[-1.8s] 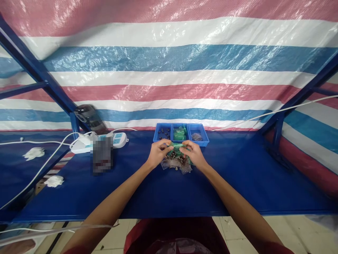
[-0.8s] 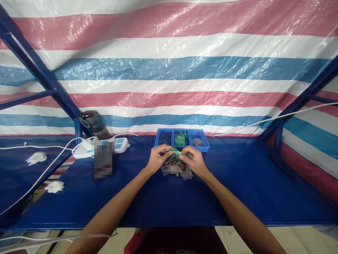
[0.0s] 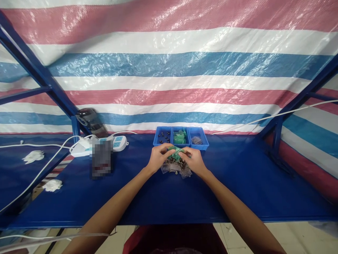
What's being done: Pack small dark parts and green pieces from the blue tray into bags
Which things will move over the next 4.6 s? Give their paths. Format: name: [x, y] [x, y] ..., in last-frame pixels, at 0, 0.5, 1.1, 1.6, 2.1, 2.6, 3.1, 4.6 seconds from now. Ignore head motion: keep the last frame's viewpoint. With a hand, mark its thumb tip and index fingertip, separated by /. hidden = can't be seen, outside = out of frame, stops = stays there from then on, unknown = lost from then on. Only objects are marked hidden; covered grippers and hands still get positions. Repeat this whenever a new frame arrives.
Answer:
small green plastic bag: [177, 151] [177, 151] [181, 138] stops
small dark part: hidden hidden hidden hidden hidden [174, 159] [175, 151] [178, 152]
left hand: [175, 152]/[174, 150] [176, 153]/[176, 152] [166, 144]/[168, 141] [168, 145]/[169, 144] [175, 157]/[175, 155] [173, 155]/[174, 155] [173, 153]/[175, 151] [178, 158]/[179, 155]
right hand: [180, 153]/[181, 158] [179, 154]/[178, 154] [184, 139]/[183, 140] [184, 141]/[183, 140] [184, 159]/[182, 156] [178, 165]/[179, 162] [179, 155]/[175, 153] [181, 151]/[182, 161]

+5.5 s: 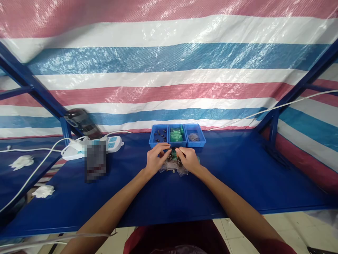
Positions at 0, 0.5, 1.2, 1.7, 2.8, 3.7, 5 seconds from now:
left hand: [170, 152]/[170, 149] [170, 151]/[168, 145] [170, 151]/[169, 148] [169, 152]/[170, 148] [168, 149]/[166, 142] [171, 152]/[173, 149] [170, 151]/[168, 142]
right hand: [177, 149]/[180, 159] [177, 150]/[180, 159] [177, 150]/[181, 159] [176, 150]/[180, 159] [177, 150]/[175, 149] [176, 150]/[172, 149] [178, 151]/[173, 146]

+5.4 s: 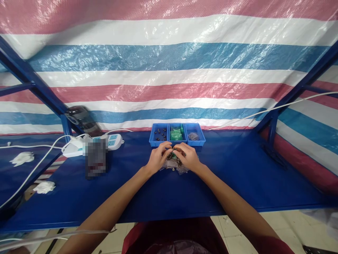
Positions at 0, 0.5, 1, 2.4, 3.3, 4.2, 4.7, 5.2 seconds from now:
small dark part: [172, 147] [172, 147] [172, 145] [173, 145] [168, 144] [174, 144] [181, 142] [181, 143]
left hand: [171, 151]/[170, 144] [170, 149]/[169, 145] [168, 148]/[169, 145] [168, 148]/[169, 146] [167, 147]/[169, 146] [170, 150]/[172, 144] [151, 139]/[168, 129] [168, 154]/[170, 133]
right hand: [175, 151]/[173, 149] [176, 150]/[173, 151] [178, 148]/[176, 147] [181, 146]/[176, 147] [174, 176]/[176, 177] [178, 145]/[175, 143] [183, 139]/[181, 141] [181, 142]/[180, 144]

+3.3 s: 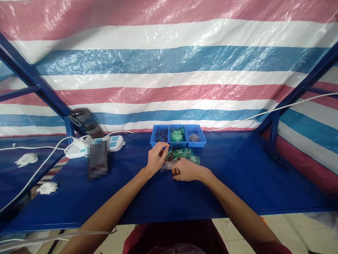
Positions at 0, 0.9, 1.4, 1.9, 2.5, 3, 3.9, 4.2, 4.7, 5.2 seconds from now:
small dark part: [168, 146] [174, 145] [182, 144] [182, 145] [177, 148] [175, 149] [175, 148] [174, 149] [173, 147] [172, 150]
left hand: [168, 149]/[170, 147] [171, 152]/[173, 146] [152, 141]/[169, 131] [168, 156]/[171, 134] [172, 153]/[173, 146] [173, 153]/[174, 150] [174, 152]/[175, 147] [173, 152]/[174, 149] [169, 148]/[171, 144] [170, 150]/[170, 146]
right hand: [174, 178]/[177, 179] [179, 147]/[176, 144] [184, 141]/[182, 143] [182, 143]/[180, 145] [178, 147]/[179, 150] [176, 149]/[176, 154] [178, 149]/[176, 151] [177, 150]/[175, 154] [178, 149]/[176, 153] [175, 153]/[172, 150]

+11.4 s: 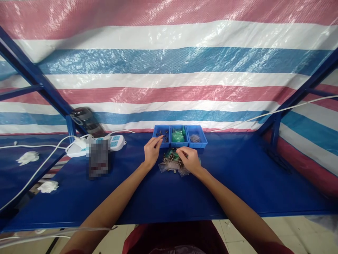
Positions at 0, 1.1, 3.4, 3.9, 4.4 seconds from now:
left hand: [162, 140]/[164, 136] [170, 151]/[170, 151] [174, 152]/[173, 149] [173, 152]/[173, 149] [172, 149]/[172, 147]
right hand: [179, 150]/[176, 154] [175, 169]/[176, 167] unknown

